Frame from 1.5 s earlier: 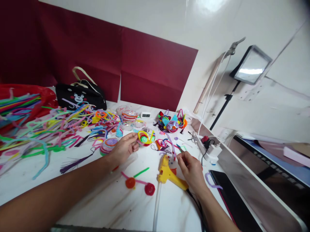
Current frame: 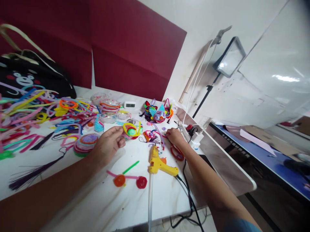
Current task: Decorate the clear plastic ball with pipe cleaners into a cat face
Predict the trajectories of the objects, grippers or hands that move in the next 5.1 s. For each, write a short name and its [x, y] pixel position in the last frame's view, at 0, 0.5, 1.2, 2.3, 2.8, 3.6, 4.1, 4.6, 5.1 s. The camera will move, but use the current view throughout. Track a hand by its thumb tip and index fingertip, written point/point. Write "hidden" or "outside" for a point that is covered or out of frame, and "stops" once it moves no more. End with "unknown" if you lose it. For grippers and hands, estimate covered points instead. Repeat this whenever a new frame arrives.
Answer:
clear plastic ball with pipe cleaner cat face: [132, 130] [132, 131] [128, 127] [124, 121] [134, 133] [135, 142] stops
yellow hot glue gun: [157, 163] [157, 163] [157, 163] [152, 160] [177, 143] [181, 152] [185, 154] [189, 156] [195, 154]
short dark blue pipe cleaner piece: hidden hidden hidden hidden hidden [166, 141] [171, 142] [176, 144] [185, 141]
short light blue pipe cleaner piece: hidden hidden hidden hidden hidden [172, 145] [179, 148] [184, 150] [179, 159]
left hand: [126, 132]/[123, 131] [127, 132]/[123, 132] [124, 127]/[120, 127] [117, 124]/[113, 122] [130, 134]/[125, 133] [131, 139]/[128, 136] [177, 153]/[170, 157] [182, 156]/[173, 162] [173, 153]/[168, 158]
right hand: [164, 133]/[165, 131] [165, 131]/[165, 129] [169, 140]/[169, 138] [168, 170]/[162, 168] [181, 162]/[182, 152] [188, 169]/[181, 166] [192, 175]/[184, 170] [196, 176]/[188, 169] [198, 171]/[193, 167]

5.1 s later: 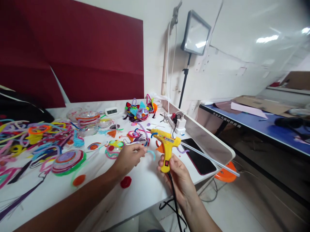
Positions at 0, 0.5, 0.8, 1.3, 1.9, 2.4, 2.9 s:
yellow hot glue gun: [167, 144] [166, 144] [165, 144] [165, 146] [164, 149] [165, 151] [168, 169]
short dark blue pipe cleaner piece: [154, 134] hidden hidden hidden hidden hidden [152, 156]
short light blue pipe cleaner piece: [152, 153] [154, 167] stops
left hand: [148, 149]/[145, 155] [157, 140]/[156, 139] [158, 141]/[155, 140] [155, 142]/[154, 143] [152, 142]/[153, 145] [152, 133]/[152, 137] [155, 125]/[153, 129]
right hand: [169, 159]/[165, 156] [168, 160]/[165, 155] [166, 162]/[165, 155] [165, 166]/[166, 157] [166, 169]/[168, 160] [168, 169]/[168, 161] [176, 192]/[168, 181]

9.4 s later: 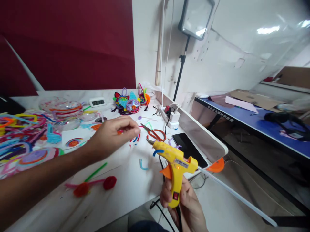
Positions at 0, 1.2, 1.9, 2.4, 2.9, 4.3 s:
yellow hot glue gun: [176, 164] [152, 158] [119, 157] [90, 164] stops
short dark blue pipe cleaner piece: [158, 151] [117, 149] [68, 150] [87, 163] [87, 170] [105, 139]
left hand: [140, 130]/[138, 135] [116, 156]/[116, 158] [72, 158]/[66, 169] [79, 165]/[85, 170] [89, 172]/[87, 182] [99, 156]/[94, 145]
right hand: [182, 193]/[170, 183] [157, 183]/[157, 170] [137, 159]/[132, 156] [104, 163]/[103, 162] [85, 172]/[85, 174] [107, 136]/[107, 137]

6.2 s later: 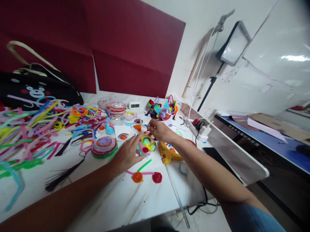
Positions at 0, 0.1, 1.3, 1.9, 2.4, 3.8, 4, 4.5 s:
short dark blue pipe cleaner piece: hidden hidden [150, 137] [152, 136] [151, 138] [150, 139] [151, 140] [147, 145]
left hand: [144, 154]/[144, 133] [144, 154]/[145, 135] [145, 153]/[145, 139] [145, 142]/[142, 146] stops
right hand: [148, 128]/[148, 129] [149, 128]/[149, 129] [151, 130]/[153, 130] [156, 136]/[156, 136] [155, 137]/[154, 139] [158, 147]/[149, 136] [158, 147]/[151, 136] [155, 151]/[147, 140]

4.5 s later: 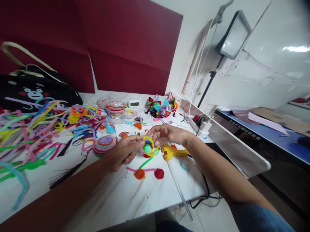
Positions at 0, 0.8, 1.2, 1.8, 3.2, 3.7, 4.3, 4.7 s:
clear plastic ball with pipe cleaner cat face: [147, 148] [145, 148] [145, 146] [144, 147] [143, 143] [142, 141] [143, 141] [144, 142]
yellow hot glue gun: [169, 151] [169, 151] [169, 151] [169, 151] [167, 149] [167, 149] [181, 150] [175, 153]
left hand: [146, 141]/[144, 144] [146, 142]/[141, 146] [147, 142]/[139, 145] [146, 141]/[139, 145] [143, 139]/[135, 143] [141, 137]/[134, 142] [142, 138]/[136, 143] [144, 140]/[138, 145]
right hand: [156, 148]/[147, 138] [152, 148]/[145, 138] [147, 144]/[144, 136] [147, 146]/[144, 137] [178, 152]/[172, 147] [170, 154]/[169, 147] [183, 163]/[180, 149] [179, 169]/[173, 156]

